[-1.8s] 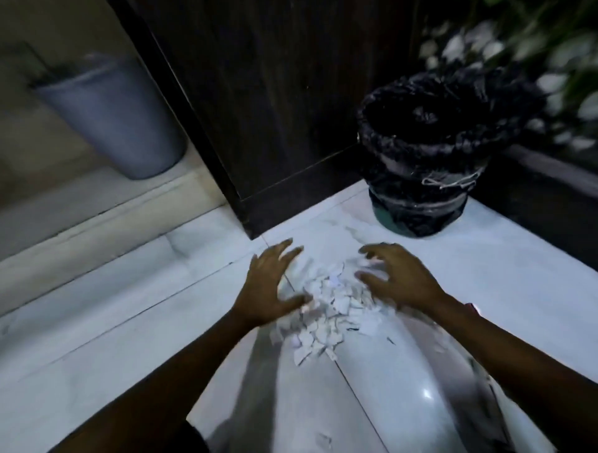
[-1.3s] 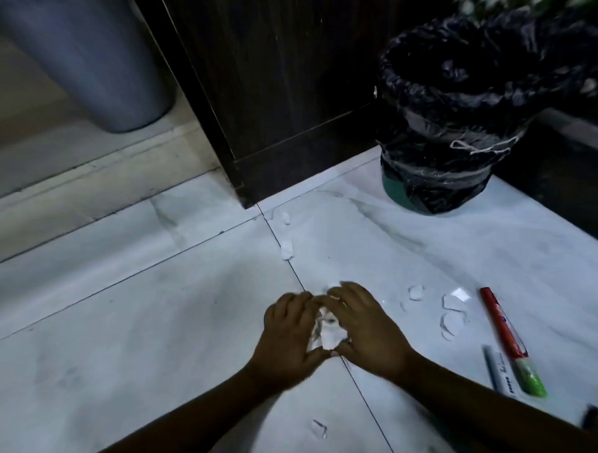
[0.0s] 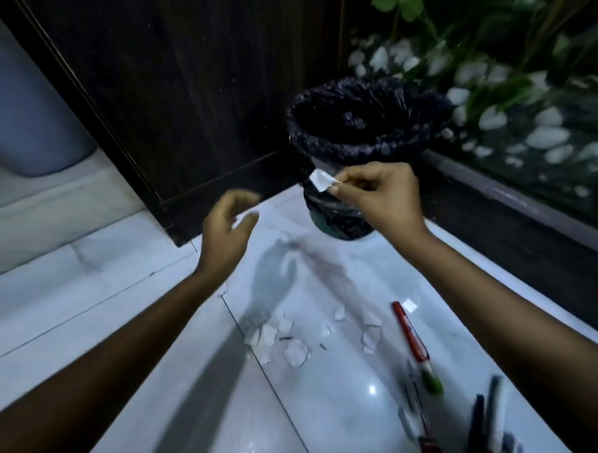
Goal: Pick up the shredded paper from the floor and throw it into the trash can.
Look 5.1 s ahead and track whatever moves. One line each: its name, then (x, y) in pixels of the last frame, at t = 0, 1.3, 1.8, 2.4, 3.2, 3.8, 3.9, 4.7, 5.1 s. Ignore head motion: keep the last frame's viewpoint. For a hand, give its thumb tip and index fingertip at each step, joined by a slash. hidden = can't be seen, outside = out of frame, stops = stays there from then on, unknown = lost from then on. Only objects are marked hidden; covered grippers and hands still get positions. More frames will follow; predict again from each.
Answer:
shredded white paper: (322, 180) (265, 346) (306, 148) outside outside (301, 351) (315, 275) (336, 82) outside
left hand: (260, 212)/(262, 200) (222, 321)/(232, 323) (265, 171)/(263, 159) (279, 255)/(275, 231) outside/(271, 431) (308, 339)/(311, 352) (310, 271)/(306, 286) (332, 88)/(331, 111) (277, 440)/(280, 362)
right hand: (329, 189)/(330, 184) (248, 350)/(254, 351) (323, 134)/(328, 154) (348, 228)/(342, 225) outside (323, 309)/(322, 297) (335, 253)/(340, 242) (372, 118)/(363, 113) (384, 418)/(375, 379)

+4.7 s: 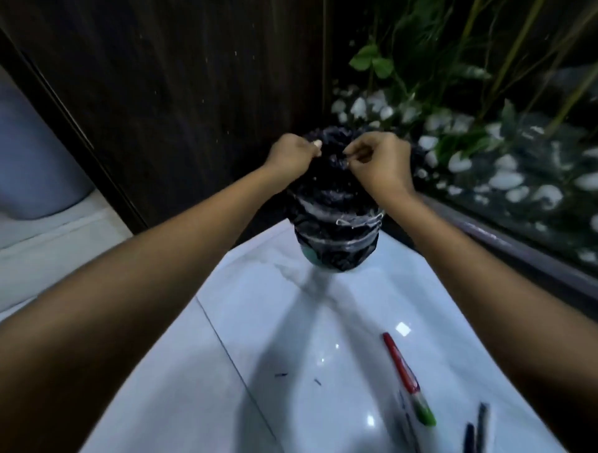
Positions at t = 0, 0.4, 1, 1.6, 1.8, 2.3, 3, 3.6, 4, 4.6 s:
shredded white paper: (320, 147) outside outside outside outside outside outside outside outside (362, 179)
left hand: (317, 142)/(317, 160) outside/(276, 401) outside outside outside outside outside outside (327, 377)/(316, 377) (343, 158)/(338, 144)
right hand: (353, 168)/(345, 164) (379, 452)/(369, 412) outside outside outside outside outside outside outside (362, 161)/(373, 167)

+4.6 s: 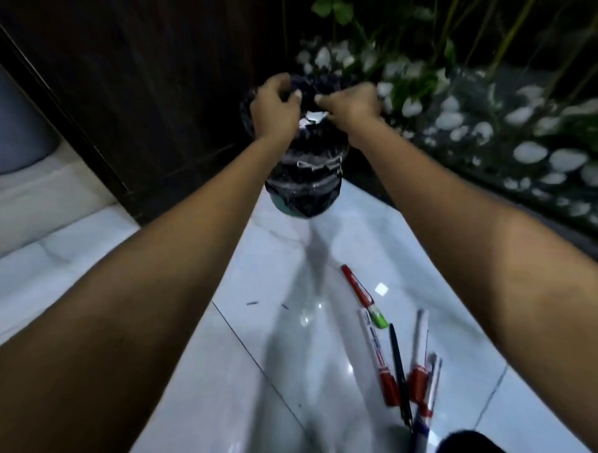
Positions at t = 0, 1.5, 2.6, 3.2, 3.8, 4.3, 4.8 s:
white paper scrap: outside outside (433, 359) (403, 279) (326, 107) hidden hidden
left hand: (296, 99)/(292, 87) (448, 312)/(456, 303) (424, 377)/(421, 369) (406, 260)/(409, 257) (284, 102)/(289, 98) (278, 279)/(269, 231) (272, 386)/(252, 296)
right hand: (316, 104)/(326, 110) (559, 348)/(553, 350) (439, 366)/(435, 352) (407, 263)/(399, 264) (336, 56)/(305, 78) (294, 305)/(284, 265) (282, 381)/(273, 287)

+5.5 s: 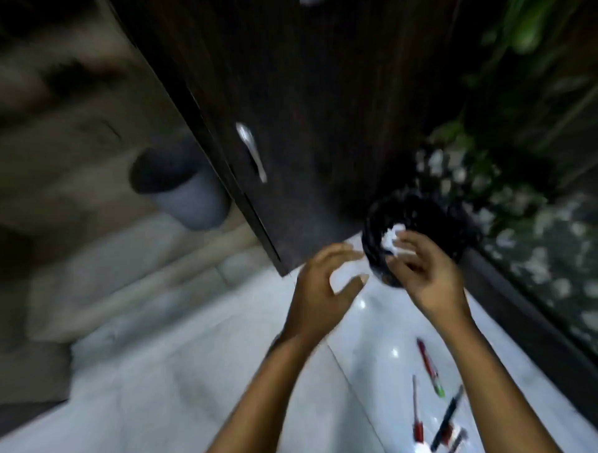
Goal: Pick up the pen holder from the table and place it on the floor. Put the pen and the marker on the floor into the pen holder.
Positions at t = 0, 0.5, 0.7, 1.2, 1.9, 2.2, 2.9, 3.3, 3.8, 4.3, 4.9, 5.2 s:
black mesh pen holder: hidden outside outside outside hidden (533, 362) (384, 377) stops
red marker with green cap: (430, 367) (430, 367) (430, 367) (430, 367) (430, 367) (430, 367) (430, 367) (430, 367) (421, 365) (392, 364) (375, 350) (375, 350)
white marker with red cap: (417, 411) (417, 411) (417, 411) (417, 411) (417, 411) (417, 411) (421, 422) (419, 387) (374, 360) (383, 360) (392, 357) (392, 357)
white marker with red cap: (448, 427) (448, 427) (448, 427) (448, 427) (448, 427) (448, 427) (448, 427) (448, 427) (448, 427) (448, 427) (458, 430) (448, 389)
black pen: (447, 418) (447, 418) (447, 418) (447, 418) (447, 418) (447, 418) (447, 418) (447, 418) (447, 418) (447, 418) (440, 418) (432, 417)

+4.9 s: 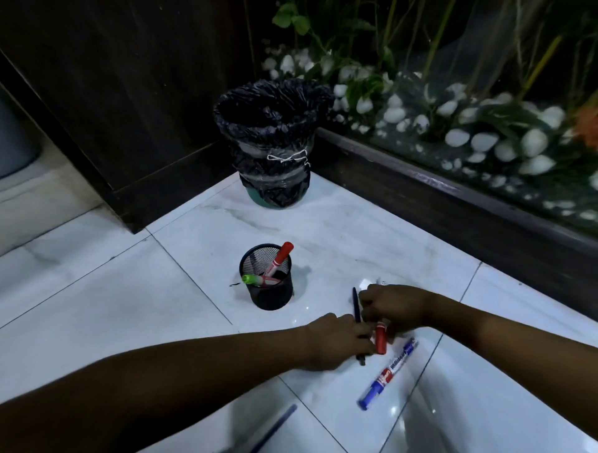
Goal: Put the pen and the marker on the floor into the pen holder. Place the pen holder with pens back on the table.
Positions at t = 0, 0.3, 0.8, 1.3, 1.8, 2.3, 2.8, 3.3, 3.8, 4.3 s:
black mesh pen holder: (267, 278) (267, 278) (267, 278) (267, 278) (267, 278) (267, 278) (265, 272) (259, 268) hidden hidden
white marker with red cap: (380, 327) (350, 267) (273, 246) stops
black pen: (358, 322) (341, 311) (255, 255) stops
white marker with blue cap: (388, 374) (388, 374) (388, 374) (370, 401) (280, 247) (276, 270) stops
blue ballpoint pen: (274, 429) (274, 429) (274, 429) (268, 426) (248, 271) (260, 253) stops
left hand: (341, 348)/(359, 346) (326, 306)/(346, 308) (263, 242)/(247, 217) (254, 443)/(262, 406) (236, 274)/(235, 272) (245, 225)/(249, 211) (241, 338)/(239, 299) (237, 337)/(232, 298) unknown
right hand: (386, 330)/(378, 323) (341, 256)/(344, 253) (296, 256)/(299, 228) (369, 401)/(361, 394) (281, 225)/(278, 206) (293, 241)/(292, 209) (262, 302)/(268, 244) (243, 296)/(263, 257) unknown

